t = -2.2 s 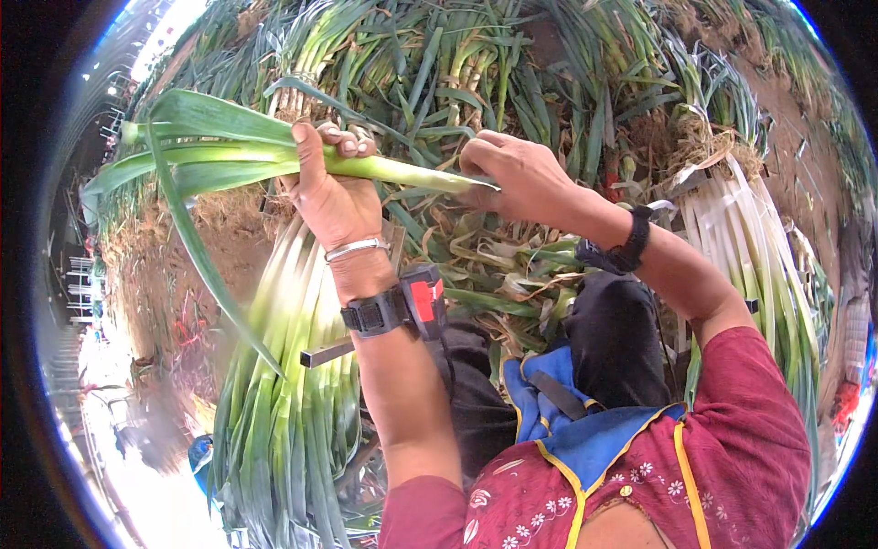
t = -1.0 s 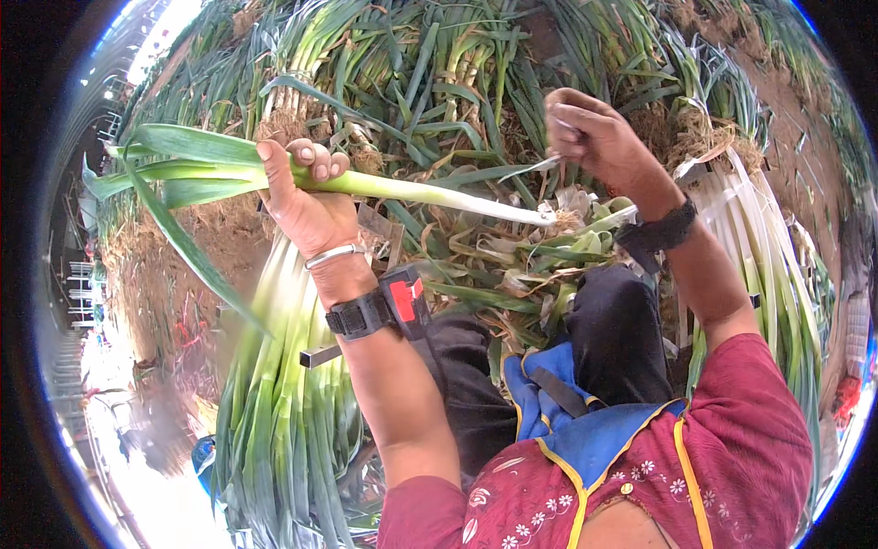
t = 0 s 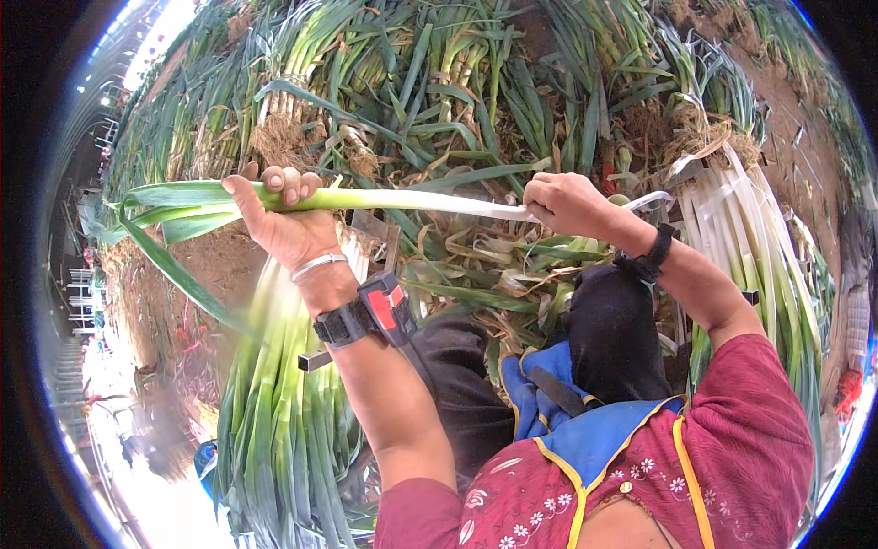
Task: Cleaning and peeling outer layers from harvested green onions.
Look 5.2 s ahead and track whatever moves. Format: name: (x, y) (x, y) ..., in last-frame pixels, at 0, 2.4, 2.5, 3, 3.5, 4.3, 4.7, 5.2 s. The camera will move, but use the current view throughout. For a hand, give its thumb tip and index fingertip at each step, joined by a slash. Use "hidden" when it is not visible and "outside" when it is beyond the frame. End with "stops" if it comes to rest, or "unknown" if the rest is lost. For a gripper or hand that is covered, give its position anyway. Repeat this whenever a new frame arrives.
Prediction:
thick green onion with broad leaves: hidden hidden hidden (550, 111) (542, 159) (488, 9) (434, 118) (405, 148)
left hand: (224, 186)/(255, 165) (448, 166)/(433, 137) (446, 170)/(432, 141) (460, 246)/(446, 197) (488, 284)/(490, 224) (480, 195)/(465, 162) (360, 122)/(373, 113) (373, 120)/(367, 104)
right hand: (534, 209)/(534, 203) (839, 226)/(832, 221) (817, 141)/(808, 132) (533, 148)/(536, 154) (543, 192)/(547, 193) (476, 21)/(479, 18) (445, 127)/(427, 143) (424, 153)/(420, 132)

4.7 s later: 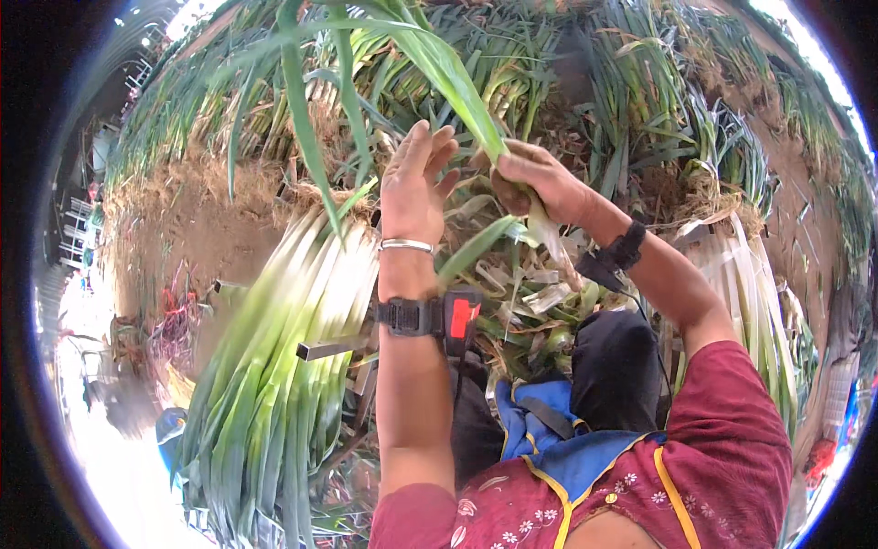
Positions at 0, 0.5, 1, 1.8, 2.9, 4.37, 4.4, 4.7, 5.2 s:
thick green onion with broad leaves: (491, 144) (456, 164) (405, 173) (365, 205) (290, 243) (315, 240) (313, 242) (307, 251) (326, 239)
left hand: (419, 130)/(429, 125) (433, 131)/(427, 115) (359, 131)/(345, 130) (319, 160)/(280, 176) (149, 217)/(133, 223) (244, 196)/(223, 220) (244, 197)/(225, 222) (228, 209)/(205, 236) (254, 206)/(234, 228)
right hand: (499, 155)/(475, 165) (471, 174)/(469, 154) (506, 184)/(493, 171) (566, 243)/(574, 232) (584, 264)/(592, 240) (499, 257)/(493, 225) (500, 258)/(494, 230) (521, 236)/(522, 231) (500, 186)/(490, 197)

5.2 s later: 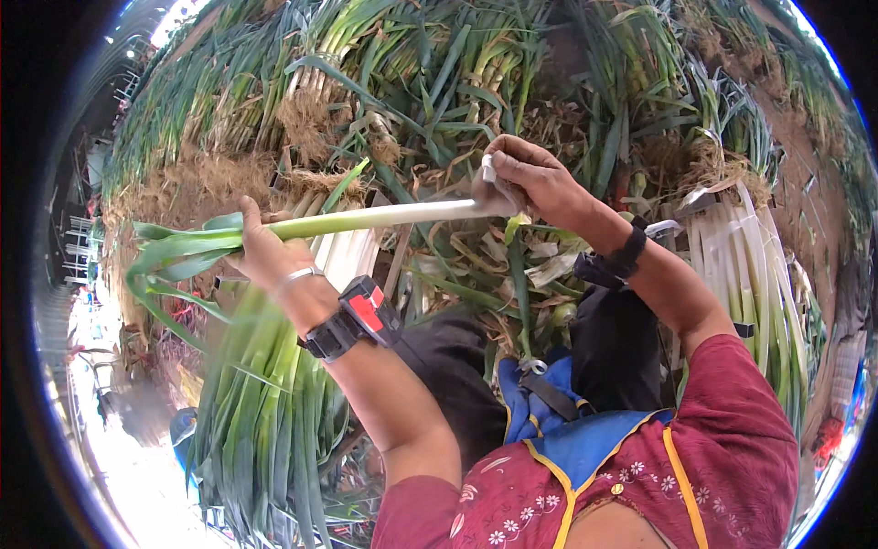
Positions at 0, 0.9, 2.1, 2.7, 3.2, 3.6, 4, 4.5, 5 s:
thick green onion with broad leaves: (316, 225) (322, 226) (325, 213) (329, 217) (337, 211) (342, 206) (341, 208) (353, 211) (351, 206)
left hand: (244, 199)/(228, 224) (239, 207)/(232, 224) (257, 168)/(217, 188) (276, 164)/(242, 178) (275, 162)/(260, 179) (267, 177)/(262, 190) (266, 181)/(272, 195) (284, 166)/(289, 182) (260, 179)/(257, 192)
right hand: (492, 157)/(483, 169) (584, 220)/(590, 201) (486, 202)/(490, 209) (502, 116)/(486, 139) (501, 254)/(477, 224) (509, 182)/(499, 178) (520, 153)/(500, 154) (545, 258)/(531, 261) (596, 197)/(586, 186)

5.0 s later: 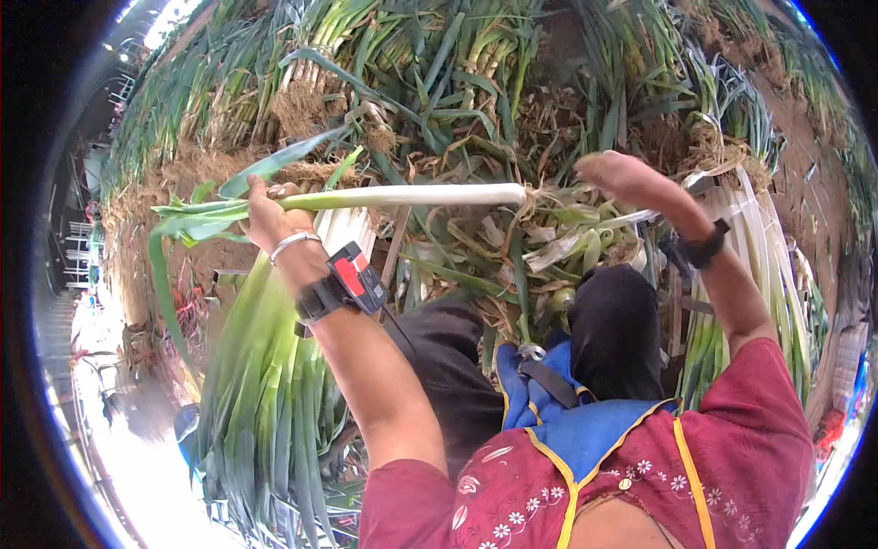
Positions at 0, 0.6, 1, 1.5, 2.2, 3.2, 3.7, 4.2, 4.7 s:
thick green onion with broad leaves: (343, 198) (335, 186) (350, 173) (365, 171) (423, 165) (869, 307) hidden hidden hidden
left hand: (252, 175)/(249, 188) (248, 164)/(266, 152) (262, 149)/(281, 120) (279, 141)/(321, 91) (339, 106)/(402, 88) (366, 130)/(380, 122) (361, 132)/(370, 124) (400, 161)/(405, 147) (379, 147)/(396, 140)
right hand: (587, 181)/(578, 170) (528, 224)/(512, 201) (517, 158)/(512, 150) (443, 146)/(454, 152) (460, 224)/(448, 218) (867, 285)/(865, 287) (795, 153)/(788, 143) (526, 119)/(526, 124) (526, 111)/(523, 116)

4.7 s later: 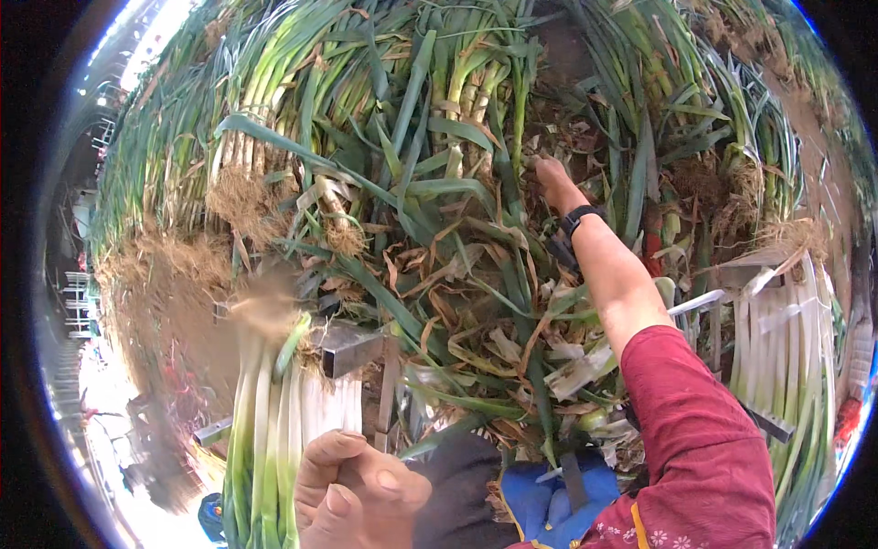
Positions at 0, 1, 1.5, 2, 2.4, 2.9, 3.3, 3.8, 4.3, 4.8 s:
slender green onion with short curled leaves: (519, 126) (522, 98) (509, 280) (466, 409) (477, 378) (452, 408) (452, 428) (446, 415) (442, 422) (429, 443)
left hand: (325, 496)/(346, 424) (336, 536)/(365, 482) (379, 397)/(393, 370) (400, 329)/(428, 291) (407, 304)/(431, 257) (318, 323)/(352, 265) (304, 334)/(343, 276) (302, 332)/(352, 285) (293, 336)/(340, 291) (271, 329)/(303, 298)
right hand: (531, 155)/(527, 160) (520, 59)/(510, 59) (493, 212)/(476, 213) (503, 423)/(473, 377) (449, 344)/(421, 314) (481, 396)/(452, 364) (469, 416)/(452, 371) (455, 394)/(455, 361) (444, 408)/(449, 362) (493, 444)/(502, 420)

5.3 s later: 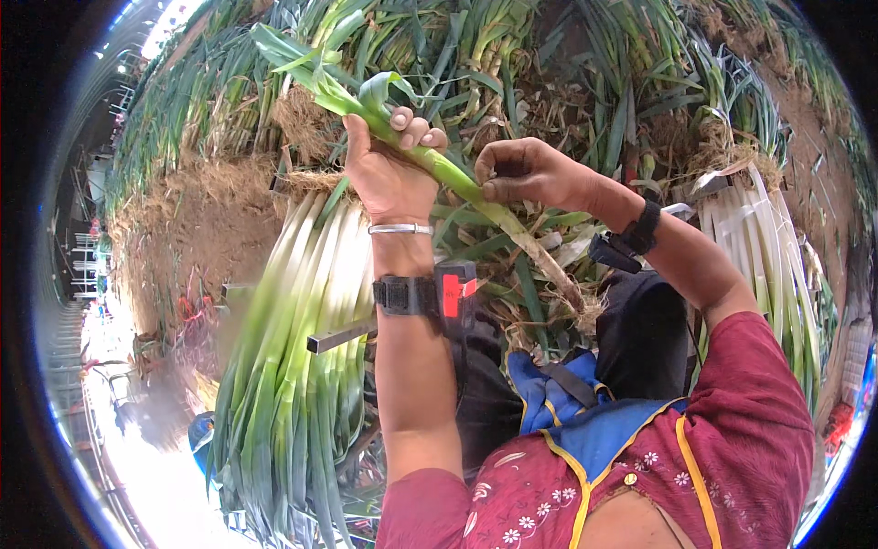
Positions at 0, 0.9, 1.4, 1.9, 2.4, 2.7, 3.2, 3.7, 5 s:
slender green onion with short curled leaves: (446, 172) (392, 185) (388, 176) (451, 183) (461, 190) (473, 201) (464, 208) (477, 202) (391, 214)
left hand: (347, 115)/(381, 103) (241, 182)/(263, 141) (260, 146)/(309, 135) (380, 92)/(421, 84) (397, 102)/(416, 99) (411, 105)/(433, 107) (409, 103)/(426, 100) (411, 98)/(436, 97) (288, 155)/(305, 148)
right hand: (485, 195)/(485, 188) (579, 221)/(581, 206) (614, 214)/(597, 185) (425, 117)/(410, 110) (437, 135)/(422, 109) (490, 162)/(472, 135) (592, 114)/(553, 67) (488, 198)/(487, 176) (755, 121)/(753, 104)

